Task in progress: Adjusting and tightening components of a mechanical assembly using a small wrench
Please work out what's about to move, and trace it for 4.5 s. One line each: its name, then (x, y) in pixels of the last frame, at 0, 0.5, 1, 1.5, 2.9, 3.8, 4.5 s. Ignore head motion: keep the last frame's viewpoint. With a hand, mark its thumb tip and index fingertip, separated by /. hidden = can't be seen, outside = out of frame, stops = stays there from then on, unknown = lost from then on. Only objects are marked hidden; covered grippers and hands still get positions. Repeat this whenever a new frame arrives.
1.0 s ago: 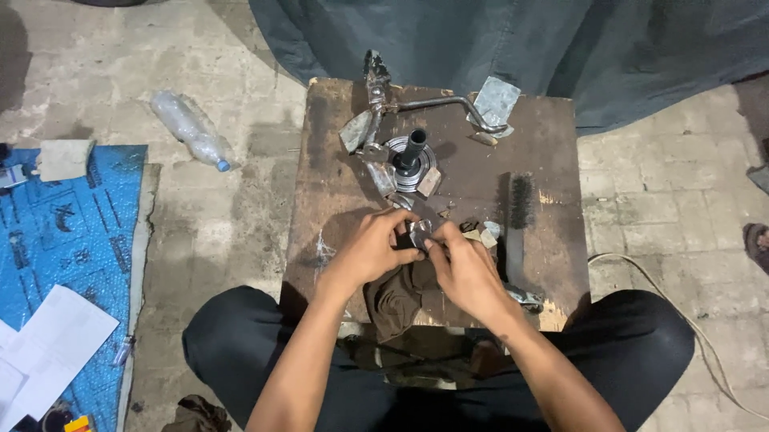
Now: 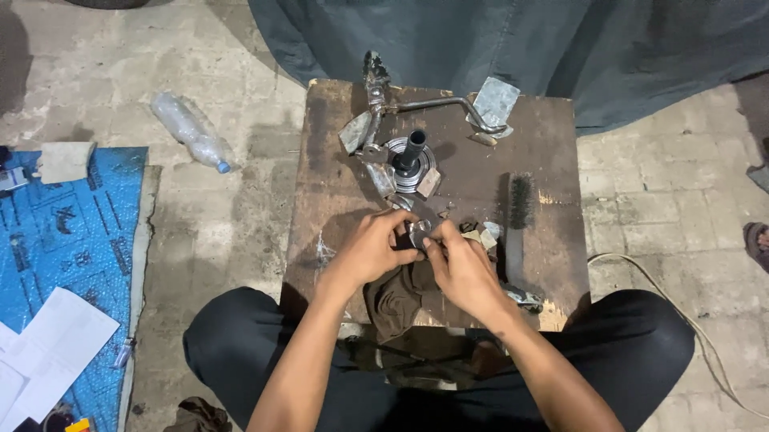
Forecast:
small metal wrench: hidden (429, 246) (432, 250) (430, 244) (427, 246) (431, 249) (436, 259)
right hand: (429, 246)/(430, 247) (436, 248)/(433, 247) (437, 256)/(436, 253) (432, 248)/(432, 246) (434, 255)/(437, 257) (438, 261)/(439, 255) (450, 253)/(448, 245)

